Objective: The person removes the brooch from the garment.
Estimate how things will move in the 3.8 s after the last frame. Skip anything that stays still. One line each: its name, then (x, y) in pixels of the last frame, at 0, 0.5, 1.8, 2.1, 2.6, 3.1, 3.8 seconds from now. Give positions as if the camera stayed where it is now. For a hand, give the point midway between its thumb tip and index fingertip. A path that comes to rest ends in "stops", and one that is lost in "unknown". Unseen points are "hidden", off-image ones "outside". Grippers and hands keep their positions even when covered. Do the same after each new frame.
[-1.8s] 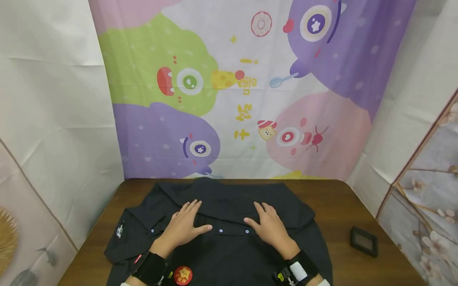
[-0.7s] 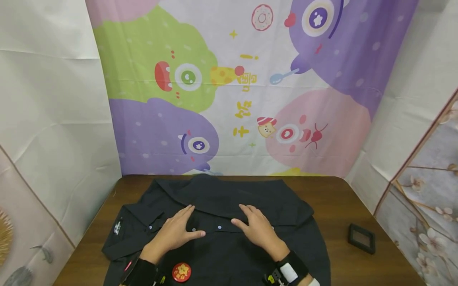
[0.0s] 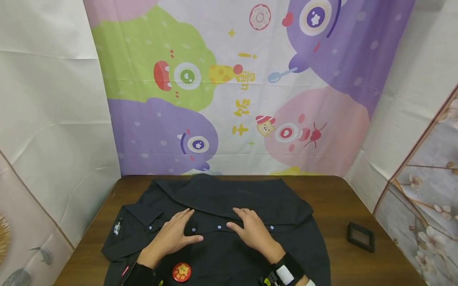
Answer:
left hand: (198, 219) (196, 219) (194, 232) (193, 234) (190, 235) (189, 240) (185, 244)
right hand: (228, 212) (222, 215) (212, 225) (209, 226) (206, 229) (203, 233) (196, 236)

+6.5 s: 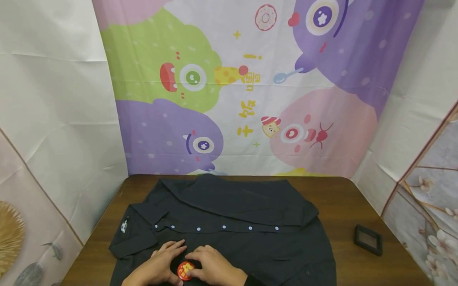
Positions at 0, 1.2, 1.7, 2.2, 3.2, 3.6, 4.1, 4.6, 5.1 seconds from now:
round red brooch with gold star: (186, 271) (186, 271) (186, 270) (187, 270) (191, 268) (191, 267) (193, 266) (195, 263) (196, 260)

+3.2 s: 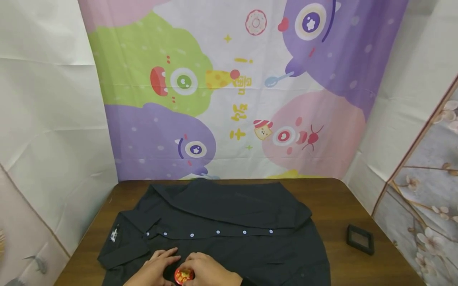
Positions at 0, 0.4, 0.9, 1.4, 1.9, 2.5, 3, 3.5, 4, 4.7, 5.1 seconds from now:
round red brooch with gold star: (184, 276) (185, 275) (187, 273) (189, 271) (189, 267) (191, 265) (193, 265) (193, 262) (194, 261) (196, 258) (198, 256)
right hand: (181, 272) (181, 271) (183, 269) (185, 267) (185, 264) (187, 263) (189, 262) (190, 260) (191, 259) (193, 255) (195, 253)

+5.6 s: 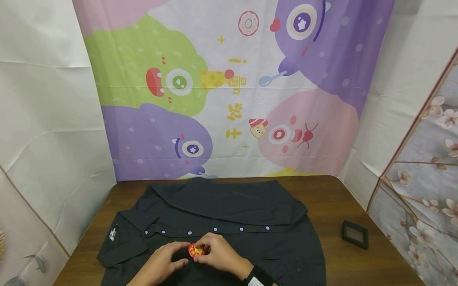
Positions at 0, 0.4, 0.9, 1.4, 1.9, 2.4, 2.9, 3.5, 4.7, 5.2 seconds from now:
round red brooch with gold star: (197, 250) (197, 249) (197, 247) (197, 246) (197, 243) (197, 241) (196, 240) (196, 238) stops
left hand: (190, 249) (192, 245) (192, 242) (193, 241) (193, 239) (193, 237) (193, 235) (192, 234) (191, 231) (192, 229)
right hand: (194, 248) (194, 246) (195, 245) (195, 244) (196, 241) (197, 240) (196, 238) (196, 236) (196, 233) (196, 232)

